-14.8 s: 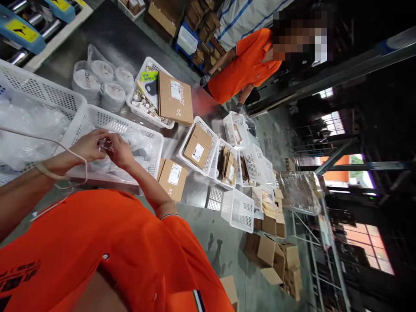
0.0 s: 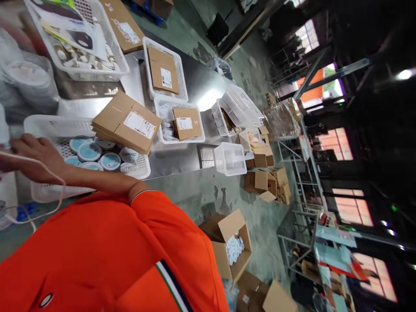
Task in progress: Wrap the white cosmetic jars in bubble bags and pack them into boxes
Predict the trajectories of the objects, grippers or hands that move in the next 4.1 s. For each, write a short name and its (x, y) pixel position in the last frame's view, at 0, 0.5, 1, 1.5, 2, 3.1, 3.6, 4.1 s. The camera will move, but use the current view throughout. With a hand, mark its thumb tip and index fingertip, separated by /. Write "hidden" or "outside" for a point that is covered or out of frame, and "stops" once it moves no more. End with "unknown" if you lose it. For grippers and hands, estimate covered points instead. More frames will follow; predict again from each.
white cosmetic jar: hidden (2, 159) (13, 151) (23, 144) outside (24, 159) (98, 161) (117, 171)
clear bubble bag: hidden hidden outside outside outside (7, 168) (93, 164) (117, 172)
right hand: (16, 154)/outside (17, 167)/outside (28, 168)/(7, 156) (25, 161)/(19, 126) (5, 163)/outside (32, 178)/(28, 136) (110, 163)/(105, 162) (132, 174)/(124, 160)

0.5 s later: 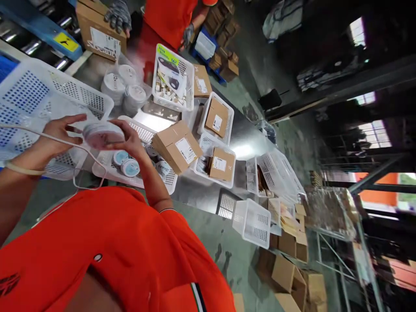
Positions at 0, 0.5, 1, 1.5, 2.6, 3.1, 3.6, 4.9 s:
white cosmetic jar: (104, 134) (111, 132) (117, 130) (91, 132) (109, 139) (144, 161) (151, 175) hidden
clear bubble bag: hidden (83, 131) (88, 129) (82, 146) (99, 140) (139, 161) (150, 176) hidden
left hand: (86, 137)/(85, 115) (65, 133)/(75, 113) (77, 134)/(86, 120) (89, 140)/(88, 120) (91, 129)/(97, 124) (124, 141)/(124, 123) (56, 122)/(48, 120) unknown
right hand: (108, 143)/(107, 123) (106, 145)/(100, 133) (111, 141)/(121, 119) (97, 136)/(98, 128) (101, 152)/(116, 125) (150, 166)/(147, 163) (160, 184)/(160, 169) (95, 141)/(100, 132)

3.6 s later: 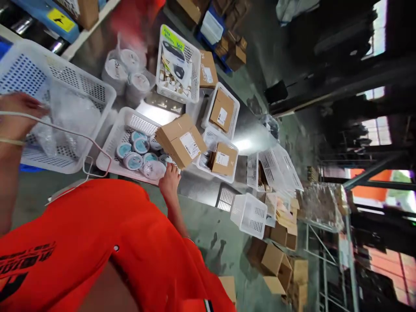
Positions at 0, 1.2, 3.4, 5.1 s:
white cosmetic jar: hidden hidden (86, 120) (121, 159)
clear bubble bag: hidden (90, 138) (81, 138) (118, 160)
right hand: (164, 178)/(163, 163) (97, 135)/(102, 125) (91, 131)/(101, 115) (138, 153)/(138, 143)

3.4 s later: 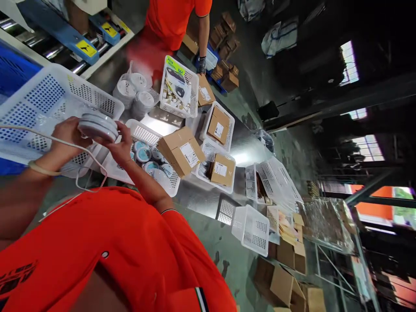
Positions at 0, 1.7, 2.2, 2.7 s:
white cosmetic jar: (99, 127) (125, 165) stops
clear bubble bag: (93, 143) (123, 165) stops
white jar with blue label: hidden (139, 150) (123, 139) (115, 136)
clear bubble bag: hidden (81, 126) (85, 127) (89, 129)
left hand: (91, 137)/(87, 127) (117, 164)/(119, 162) unknown
right hand: (102, 137)/(112, 124) (141, 161)/(142, 152) (119, 141)/(125, 137) (116, 132)/(119, 134)

